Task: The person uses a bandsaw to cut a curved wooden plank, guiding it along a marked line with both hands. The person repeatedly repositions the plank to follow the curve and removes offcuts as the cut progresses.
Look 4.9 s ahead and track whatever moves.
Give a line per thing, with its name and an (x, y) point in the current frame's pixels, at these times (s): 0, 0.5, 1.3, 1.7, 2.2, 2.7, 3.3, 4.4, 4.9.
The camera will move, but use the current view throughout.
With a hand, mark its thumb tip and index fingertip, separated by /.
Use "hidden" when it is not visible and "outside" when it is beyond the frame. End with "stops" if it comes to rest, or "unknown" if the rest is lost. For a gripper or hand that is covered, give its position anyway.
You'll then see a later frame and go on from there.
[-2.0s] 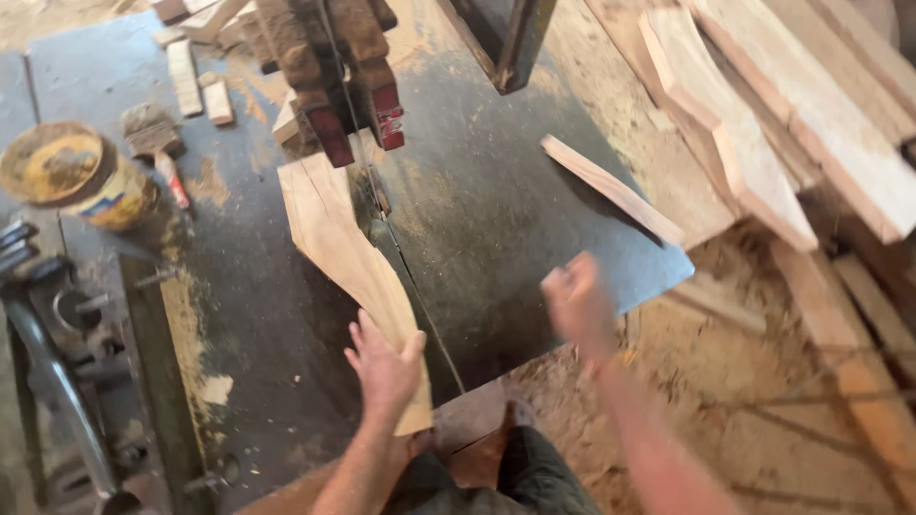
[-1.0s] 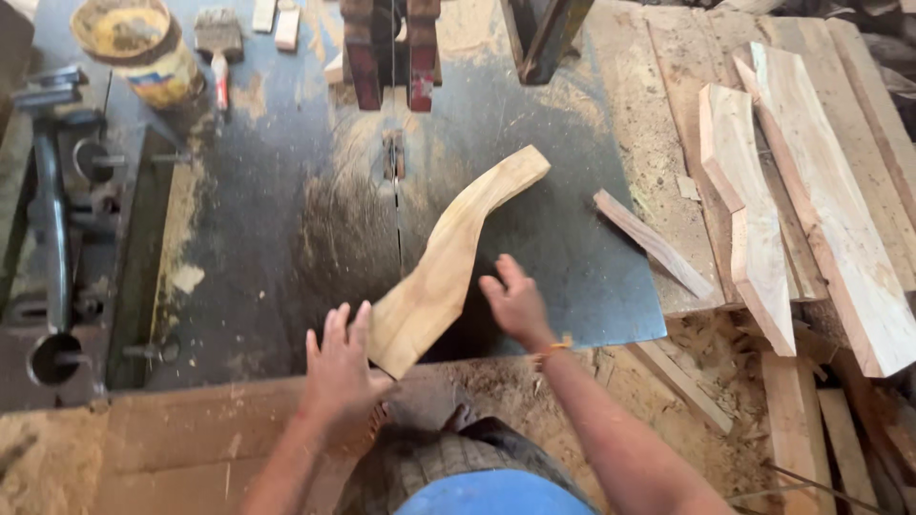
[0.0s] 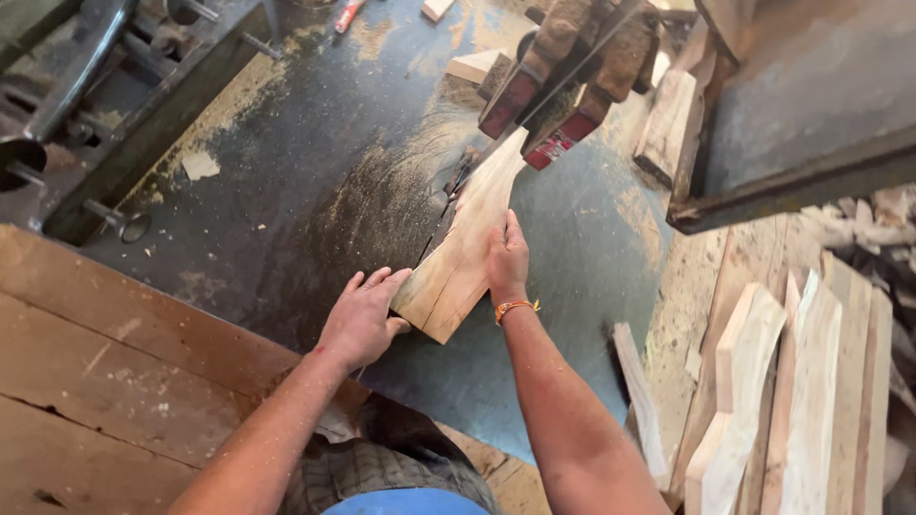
curved wooden plank: (469, 236) (467, 231) (470, 219) (469, 219) (472, 220) (474, 217) (472, 217) (474, 213) (476, 208)
left hand: (405, 326)/(404, 270) (403, 317)/(403, 262) (384, 310)/(390, 256) (377, 309)/(386, 254) (373, 297)/(381, 253) (370, 289)/(380, 248) (372, 285)/(380, 244) (372, 278)/(382, 238) (378, 275)/(385, 235)
right hand: (495, 226)/(508, 208) (493, 218)/(503, 201) (485, 222)/(499, 206) (480, 226)/(496, 212) (454, 265)/(494, 234) (456, 267)/(493, 236) (458, 264)/(496, 232) (457, 259)/(495, 229) (462, 255)/(499, 223)

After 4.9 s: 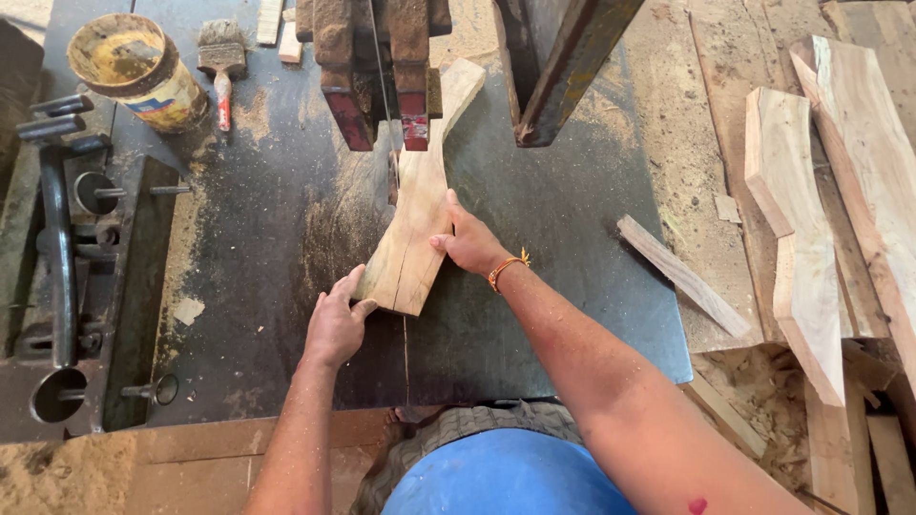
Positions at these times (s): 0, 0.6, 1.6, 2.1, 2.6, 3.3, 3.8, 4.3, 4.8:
curved wooden plank: (421, 193) (421, 185) (422, 178) (422, 175) (422, 172) (422, 169) (423, 166) (438, 165) (459, 180)
left hand: (372, 301)/(359, 264) (377, 294)/(362, 258) (381, 290)/(364, 255) (382, 287)/(366, 252) (385, 283)/(367, 249) (389, 280)/(369, 246) (392, 276)/(371, 242) (418, 281)/(402, 244) (432, 320)/(432, 282)
right hand: (435, 240)/(453, 192) (435, 231)/(452, 181) (437, 225)/(452, 177) (438, 221)/(452, 173) (438, 218)/(450, 170) (440, 211)/(449, 165) (441, 206)/(451, 160) (457, 200)/(457, 161) (486, 237)/(509, 197)

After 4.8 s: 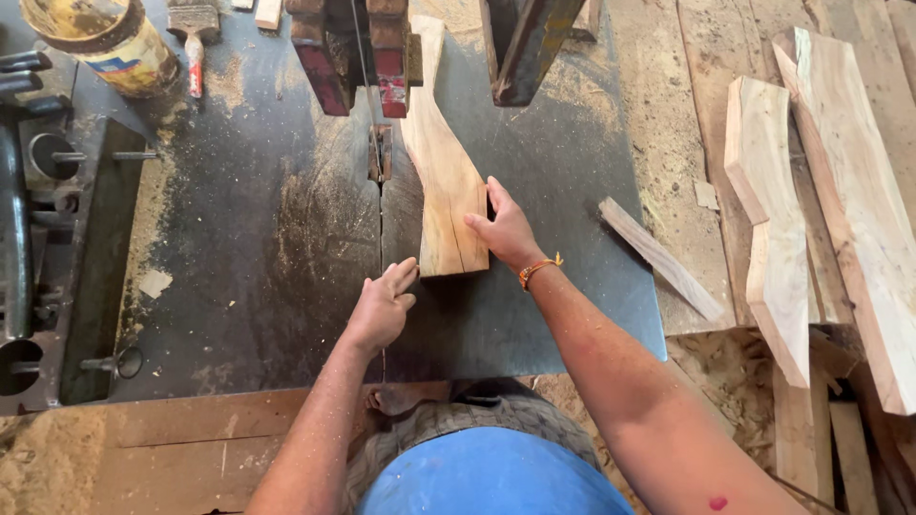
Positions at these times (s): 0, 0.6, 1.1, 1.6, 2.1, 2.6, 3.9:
curved wooden plank: (441, 157) (443, 167) (460, 262) (460, 298) (447, 365) (458, 329) (429, 304)
left hand: (410, 299)/(411, 261) (422, 338)/(426, 294) (398, 360)/(394, 320) (400, 358)/(389, 316) (369, 385)/(353, 305) (368, 459)/(365, 386) (406, 302)/(363, 254)
right hand: (467, 216)/(491, 177) (427, 243)/(495, 195) (436, 367)/(508, 327) (430, 416)/(506, 370) (567, 460)/(561, 382) (430, 338)/(487, 315) (428, 375)/(472, 319)

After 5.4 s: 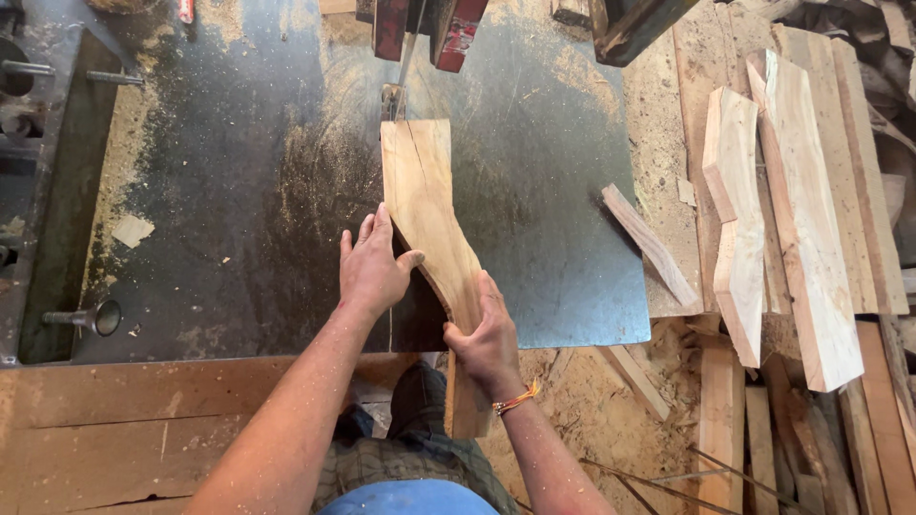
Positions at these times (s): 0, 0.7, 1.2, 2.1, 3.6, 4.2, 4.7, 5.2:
curved wooden plank: (444, 257) (443, 247) (445, 245) (446, 244) (447, 226) (445, 217) (445, 210) (441, 201)
left hand: (419, 256)/(375, 204) (491, 261)/(482, 222) (498, 236)/(473, 232) (482, 226)/(469, 229) (480, 205)/(471, 213) (478, 198)/(469, 204) (477, 189)/(469, 195) (486, 196)/(475, 206)
right hand: (450, 325)/(487, 273) (452, 314)/(488, 260) (454, 307)/(487, 250) (448, 299)/(485, 242) (440, 298)/(490, 243) (445, 297)/(491, 247) (442, 288)/(488, 239) (433, 278)/(479, 225)

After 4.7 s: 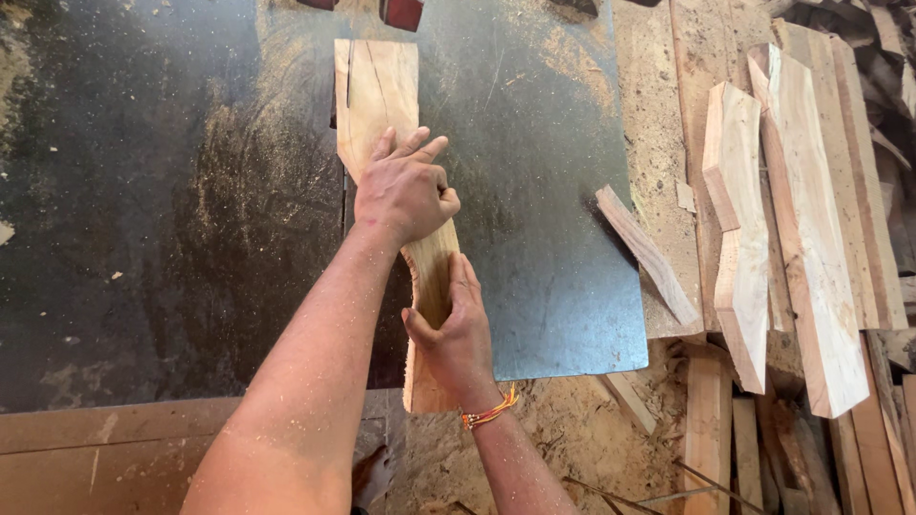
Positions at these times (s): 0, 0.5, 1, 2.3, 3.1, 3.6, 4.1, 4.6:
curved wooden plank: (409, 215) (405, 203) (401, 193) (394, 178) (389, 173) (395, 170) (382, 171) (381, 176)
left hand: (449, 190)/(439, 197) (460, 199)/(447, 210) (456, 199)/(467, 196) (446, 184)/(455, 194) (440, 179)/(448, 192) (391, 344)/(341, 279) (364, 371)/(321, 294) (354, 358)/(317, 283)
right hand: (404, 310)/(461, 251) (393, 298)/(450, 234) (394, 285)/(444, 223) (373, 266)/(434, 209) (358, 260)/(423, 204) (399, 274)/(436, 219) (405, 217)/(408, 178) (398, 201)/(411, 152)

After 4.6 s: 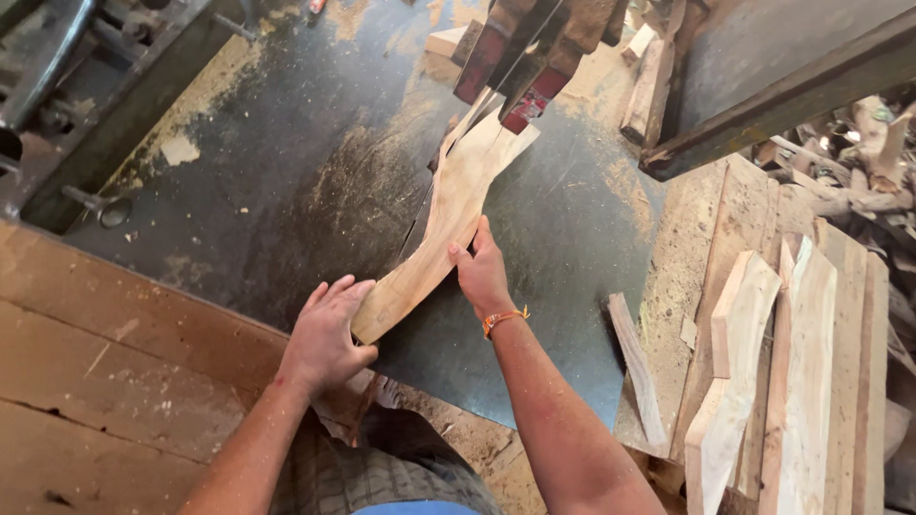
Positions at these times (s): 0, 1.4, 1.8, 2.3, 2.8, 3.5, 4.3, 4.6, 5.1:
curved wooden plank: (448, 222) (446, 218) (444, 214) (442, 212) (442, 209) (442, 206) (444, 195) stops
left hand: (370, 348)/(369, 280) (354, 324)/(358, 262) (349, 313)/(352, 255) (340, 303)/(344, 247) (355, 294)/(337, 237) (357, 287)/(339, 230) (361, 276)/(340, 221) (362, 273)/(342, 218) (354, 270)/(343, 218)
right hand: (452, 245)/(476, 213) (447, 236)/(474, 206) (445, 231)/(472, 200) (446, 232)/(465, 200) (445, 227)/(469, 196) (447, 222)/(467, 188) (450, 213)/(471, 180) (451, 210)/(473, 180) (449, 211)/(464, 183)

